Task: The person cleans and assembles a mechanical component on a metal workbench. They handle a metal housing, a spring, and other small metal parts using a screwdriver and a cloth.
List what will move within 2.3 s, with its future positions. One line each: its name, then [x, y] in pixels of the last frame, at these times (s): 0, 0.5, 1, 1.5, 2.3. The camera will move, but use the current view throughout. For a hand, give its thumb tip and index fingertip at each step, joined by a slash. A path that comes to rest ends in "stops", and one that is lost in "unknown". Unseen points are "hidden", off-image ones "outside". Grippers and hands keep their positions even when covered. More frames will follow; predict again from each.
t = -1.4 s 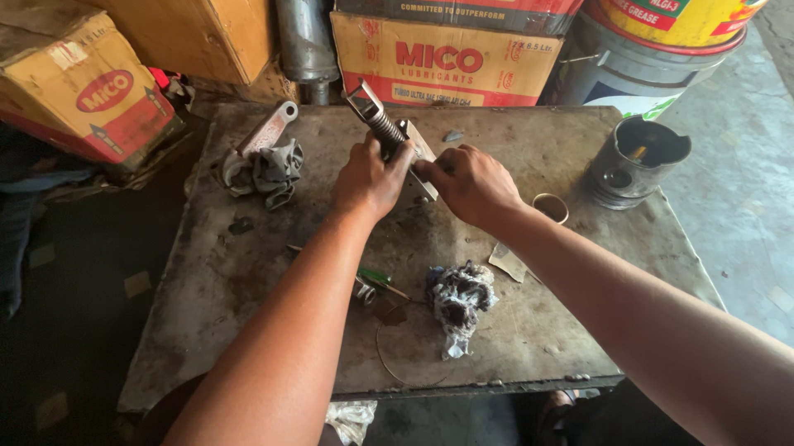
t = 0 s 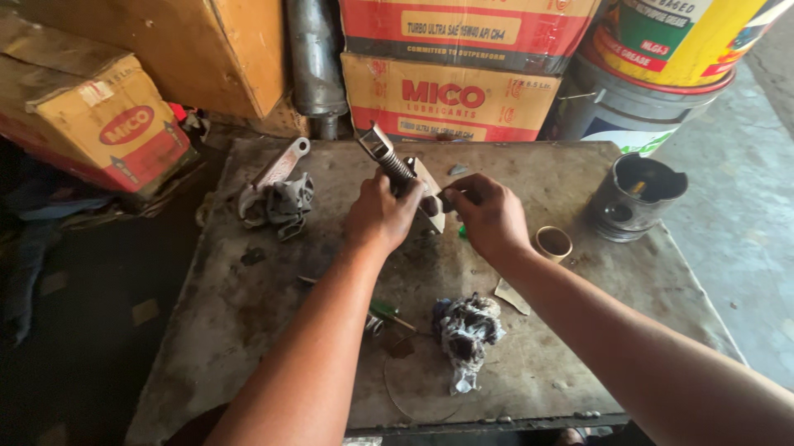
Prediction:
small dark round metal plug: [445, 199] [429, 207] stops
right hand: [453, 195]/[458, 192] [436, 203]/[451, 197] [453, 201]/[446, 191] [421, 248]/[440, 192] [429, 248]/[442, 193]

